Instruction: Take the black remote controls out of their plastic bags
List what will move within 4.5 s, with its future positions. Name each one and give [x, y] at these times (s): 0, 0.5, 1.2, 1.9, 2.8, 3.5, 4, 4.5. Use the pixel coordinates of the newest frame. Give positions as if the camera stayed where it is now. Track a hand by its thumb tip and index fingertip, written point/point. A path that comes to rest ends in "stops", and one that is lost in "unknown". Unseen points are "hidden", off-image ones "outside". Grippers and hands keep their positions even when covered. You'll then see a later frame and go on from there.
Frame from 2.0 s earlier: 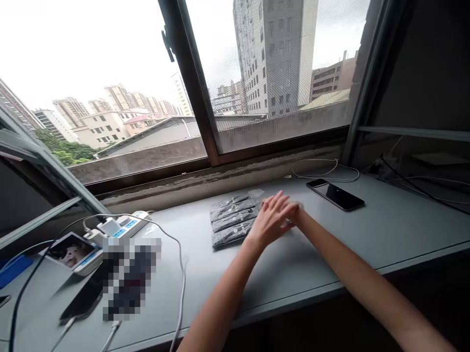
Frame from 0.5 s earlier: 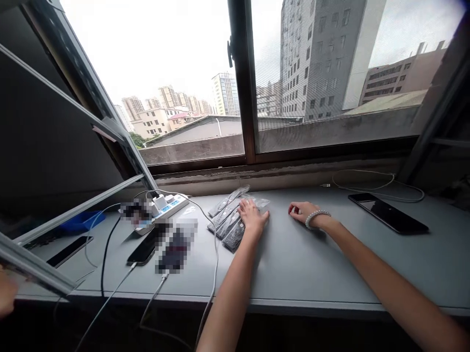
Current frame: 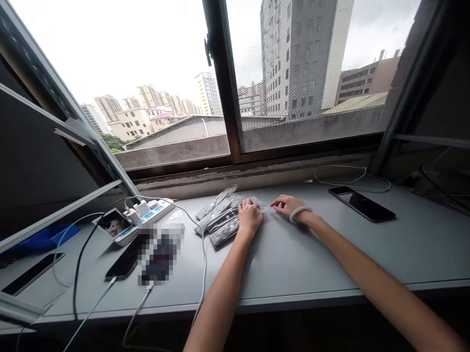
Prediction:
black remote control: [228, 232] [226, 238] [236, 233] [239, 227] [246, 229] [248, 219] [274, 200] [290, 192]
clear plastic bag: [235, 228] [230, 231] [245, 227] [248, 221] [253, 225] [255, 215] [248, 214] [247, 215]
left hand: [260, 213]/[260, 209] [251, 211]/[249, 208] [276, 216]/[264, 205] [274, 214]/[261, 210] [278, 219]/[267, 211] [273, 217]/[270, 205] [264, 214]/[261, 204] [266, 208]/[260, 200]

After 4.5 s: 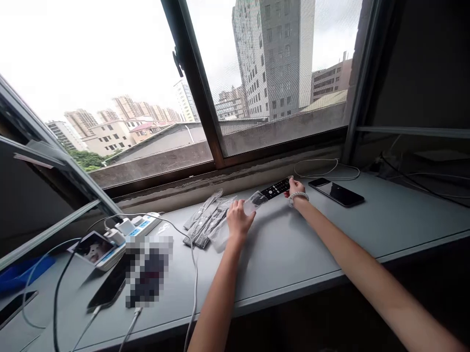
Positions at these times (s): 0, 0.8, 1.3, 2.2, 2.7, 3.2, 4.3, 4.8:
black remote control: [273, 191] [256, 211] [255, 210] [254, 208] [250, 207] stops
black remote control: [210, 227] [210, 227] [210, 227] [210, 227] [209, 233] [215, 237] [245, 227] [248, 224]
clear plastic bag: [235, 219] [243, 220] [238, 221] [274, 196] [278, 199] stops
clear plastic bag: [214, 222] [214, 222] [214, 222] [214, 222] [213, 228] [218, 231] [250, 222] [253, 220]
left hand: [252, 210]/[246, 203] [257, 213]/[253, 203] [260, 216]/[258, 200] [267, 215]/[261, 203] [231, 209]/[221, 202] [228, 214]/[222, 214] [267, 221]/[260, 212] [271, 220]/[262, 211]
right hand: [290, 177]/[285, 181] [265, 196]/[267, 198] [255, 212]/[255, 207] [282, 198]/[278, 198] [287, 200]/[286, 200] [271, 198]/[270, 200] [267, 197]/[272, 197] unknown

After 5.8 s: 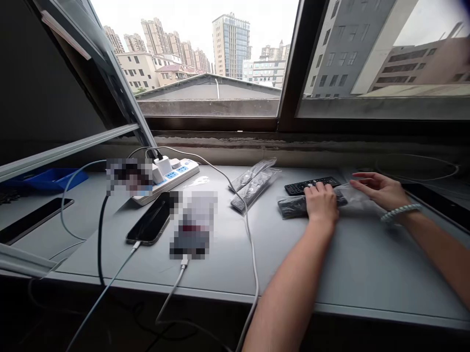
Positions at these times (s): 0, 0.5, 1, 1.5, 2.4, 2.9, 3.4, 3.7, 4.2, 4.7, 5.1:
black remote control: [312, 204] [323, 201] [319, 203] [340, 194] [392, 172] [372, 187] [365, 192] [365, 192] [365, 192] [335, 191] [326, 190]
clear plastic bag: [322, 202] [326, 194] [322, 197] [334, 194] [326, 184] [336, 165] [346, 180] [334, 188] [372, 176] [369, 188] [370, 187]
left hand: [334, 205]/[326, 192] [336, 202]/[322, 189] [332, 202]/[318, 190] [345, 199]/[334, 185] [318, 187]/[316, 178] [311, 175]/[307, 171] [323, 192]/[319, 178] [319, 194]/[325, 189] [332, 185]/[337, 165] [322, 193]/[310, 180] [309, 189]/[300, 178]
right hand: [349, 183]/[352, 177] [371, 173]/[365, 171] [355, 190]/[346, 190] [350, 188]/[349, 195] [391, 163]/[380, 169] [372, 174]/[364, 171] unknown

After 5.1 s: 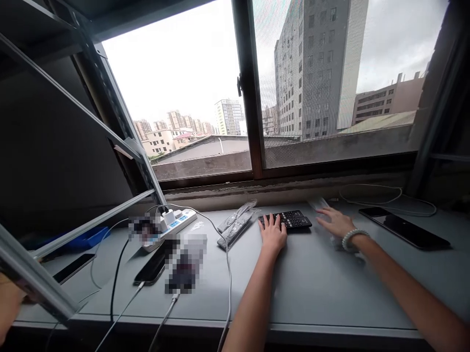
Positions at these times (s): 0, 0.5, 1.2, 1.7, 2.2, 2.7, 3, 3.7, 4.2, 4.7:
black remote control: [235, 230] [235, 230] [234, 234] [234, 236] [258, 222] [275, 228] [272, 228] [271, 230] [272, 229] [280, 229]
clear plastic bag: [328, 218] [324, 214] [327, 208] stops
clear plastic bag: [239, 227] [239, 227] [238, 230] [240, 232] [266, 217] [285, 224] [282, 224] [279, 226] [282, 225] [288, 227]
left hand: [284, 224]/[278, 216] [286, 226]/[279, 217] [252, 225]/[246, 217] [252, 224]/[247, 219] [273, 215]/[270, 204] [298, 227]/[292, 215] [294, 224]/[288, 214] [295, 227]/[286, 216] [297, 226]/[290, 215] [304, 231]/[300, 217]
right hand: [317, 218]/[315, 214] [315, 224]/[312, 219] [311, 219]/[307, 217] [313, 219]/[309, 219] [310, 213]/[306, 210] [311, 205]/[310, 211] [310, 207]/[311, 209] [304, 216]/[306, 218] [307, 210]/[305, 219] [301, 221]/[304, 228]

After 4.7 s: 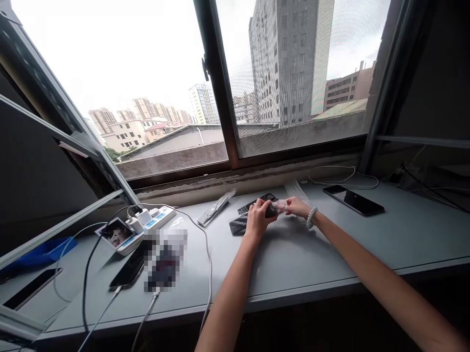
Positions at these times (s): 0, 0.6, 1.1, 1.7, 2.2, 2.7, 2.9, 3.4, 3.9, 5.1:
black remote control: [254, 217] [264, 204] [280, 196] [273, 208] [268, 220] [270, 223] [270, 223] [270, 223] [268, 221] [272, 214]
clear plastic bag: [261, 214] [252, 208] [251, 213] [243, 223] [250, 221] [257, 223] [259, 219] [270, 196] hidden [305, 190]
left hand: [277, 215]/[273, 204] [263, 213]/[263, 200] [261, 211]/[258, 201] [253, 202]/[254, 204] [261, 205]/[258, 206] [272, 212]/[269, 207] [273, 211]/[271, 205] [247, 207]/[246, 195] [282, 215]/[269, 201] [281, 212]/[275, 198]
right hand: [273, 208]/[277, 213] [280, 196]/[280, 199] [301, 184]/[297, 185] [289, 191]/[285, 192] [276, 210]/[278, 209] [275, 211]/[274, 191] [276, 206]/[270, 201] [298, 186]/[294, 181] unknown

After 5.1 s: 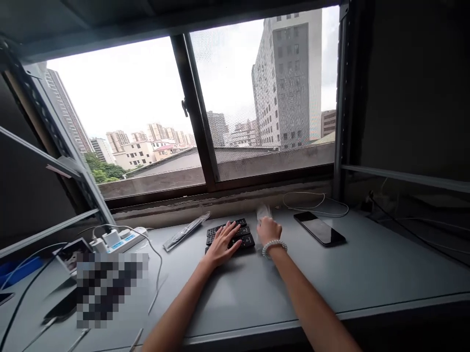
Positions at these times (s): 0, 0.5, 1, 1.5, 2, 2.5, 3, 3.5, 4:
clear plastic bag: [265, 219] [263, 222] [266, 232] [264, 224] [262, 229] [269, 227] [268, 224] [268, 229] [268, 229]
left hand: [242, 241]/[241, 225] [225, 236]/[224, 228] [225, 239]/[225, 235] [234, 240]/[236, 236] [238, 246]/[241, 242] [238, 243]/[237, 233] [237, 242]/[233, 231] [226, 239]/[222, 232] [225, 241]/[221, 231]
right hand: [262, 225]/[260, 225] [257, 233]/[259, 233] [265, 220]/[259, 215] [257, 222]/[258, 226] [257, 230]/[257, 228] [261, 234]/[259, 229] [262, 233]/[258, 227] [235, 241]/[234, 231] [233, 244]/[239, 229]

